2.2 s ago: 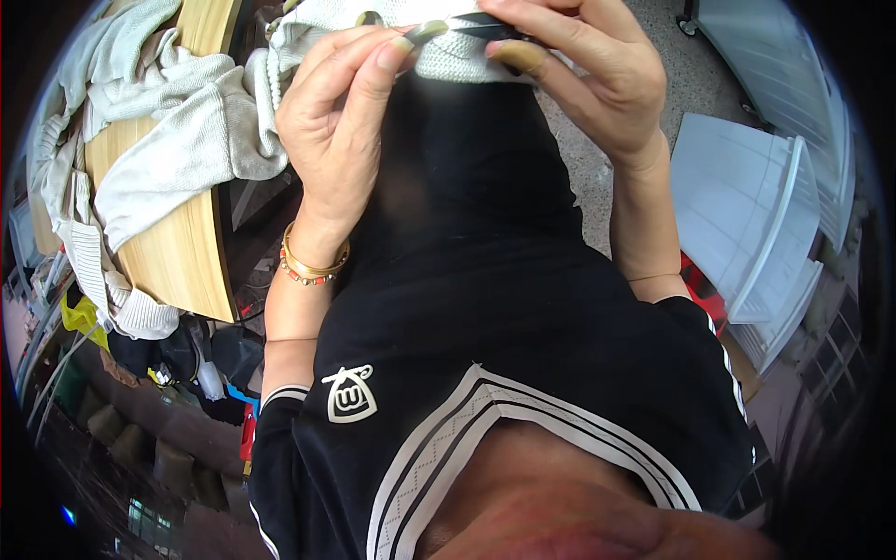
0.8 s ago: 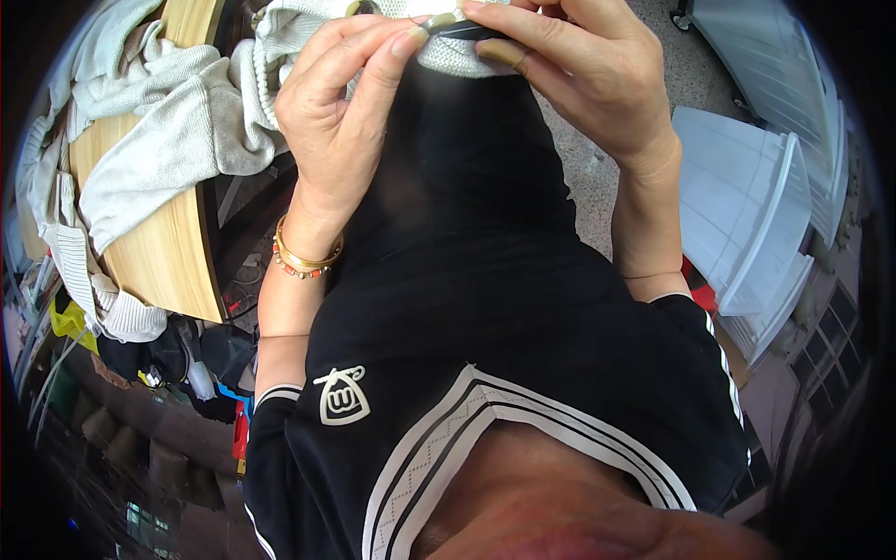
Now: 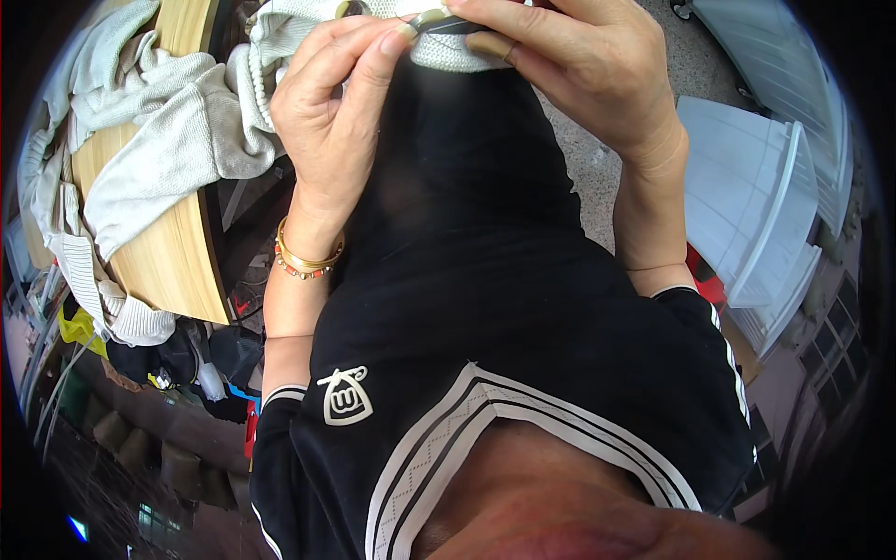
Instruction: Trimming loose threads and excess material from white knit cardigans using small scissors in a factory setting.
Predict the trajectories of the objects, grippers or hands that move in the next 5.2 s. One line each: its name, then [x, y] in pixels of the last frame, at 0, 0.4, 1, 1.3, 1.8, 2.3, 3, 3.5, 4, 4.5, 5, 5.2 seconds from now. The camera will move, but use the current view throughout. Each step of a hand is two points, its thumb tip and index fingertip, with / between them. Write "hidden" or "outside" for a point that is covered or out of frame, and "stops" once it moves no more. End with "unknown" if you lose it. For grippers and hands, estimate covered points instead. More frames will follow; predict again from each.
small dark thread scissors: [462, 25] [444, 27] [537, 21] [526, 21] [477, 20] [457, 29] [469, 29] [451, 30] [477, 6] [453, 16] stops
white knit buttoned cardigan: [255, 81] [248, 84] [316, 42] [260, 78] [249, 86] [247, 87] [246, 82] [242, 86] [257, 75] [253, 83] [258, 77] [260, 75]
left hand: [402, 41]/[404, 21] [387, 43]/[390, 27] [291, 27]/outside [398, 44]/[381, 12] [404, 54]/[396, 10] [415, 58]/[417, 10] [408, 59]/[417, 11] [405, 59]/[414, 10] [396, 43]/[404, 8] [364, 29]/[387, 15] [393, 25]/[402, 16] [402, 25]/[410, 15]
right hand: [478, 42]/outside [462, 29]/outside [484, 27]/outside [469, 17]/outside [487, 38]/outside [460, 41]/outside [484, 44]/outside [470, 45]/outside [483, 25]/outside [472, 36]/outside [465, 31]/outside [457, 22]/outside

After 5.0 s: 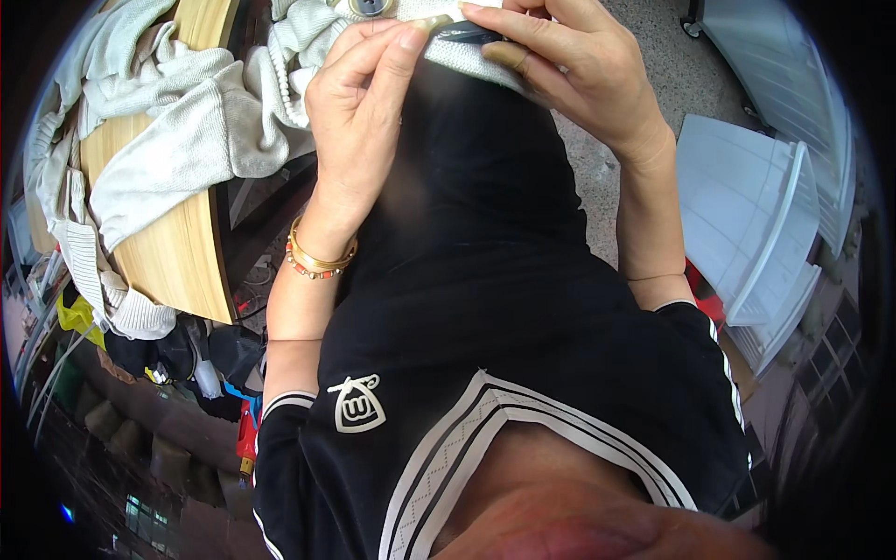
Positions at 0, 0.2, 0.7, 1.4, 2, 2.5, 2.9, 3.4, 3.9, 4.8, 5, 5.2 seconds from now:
small dark thread scissors: [477, 34] [481, 30] [494, 16] [486, 28] [404, 21] [416, 12] [475, 39] [534, 75] [501, 64] [489, 62] stops
white knit buttoned cardigan: [277, 78] [279, 77] [272, 82] [242, 94] [237, 100] [245, 101] [303, 91] [308, 86] [297, 87] [291, 90] stops
left hand: [415, 36]/[423, 27] [423, 36]/[431, 27] [400, 40]/[414, 28] [348, 44]/[359, 30] [355, 43]/[356, 24] [356, 43]/[357, 22] [458, 96]/[448, 63] [454, 88]/[457, 55] [436, 72]/[440, 53] stops
right hand: [487, 48]/[486, 11] [479, 38]/outside [499, 39]/[486, 2] [487, 42]/outside [428, 29]/outside [446, 15]/outside [530, 53]/outside [530, 87]/[531, 39] [513, 82]/[508, 41] [502, 76]/[500, 43] stops

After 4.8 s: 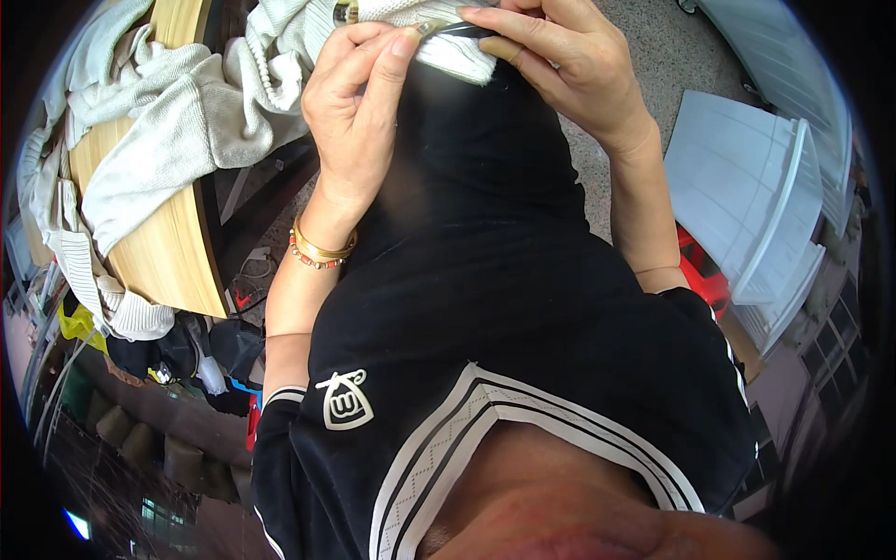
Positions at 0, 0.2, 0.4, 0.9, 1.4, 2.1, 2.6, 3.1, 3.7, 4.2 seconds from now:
right hand: [484, 44]/[479, 10] [485, 43]/[474, 9] [483, 42]/[472, 9] [477, 33]/[470, 1] [491, 26]/[471, 2] stops

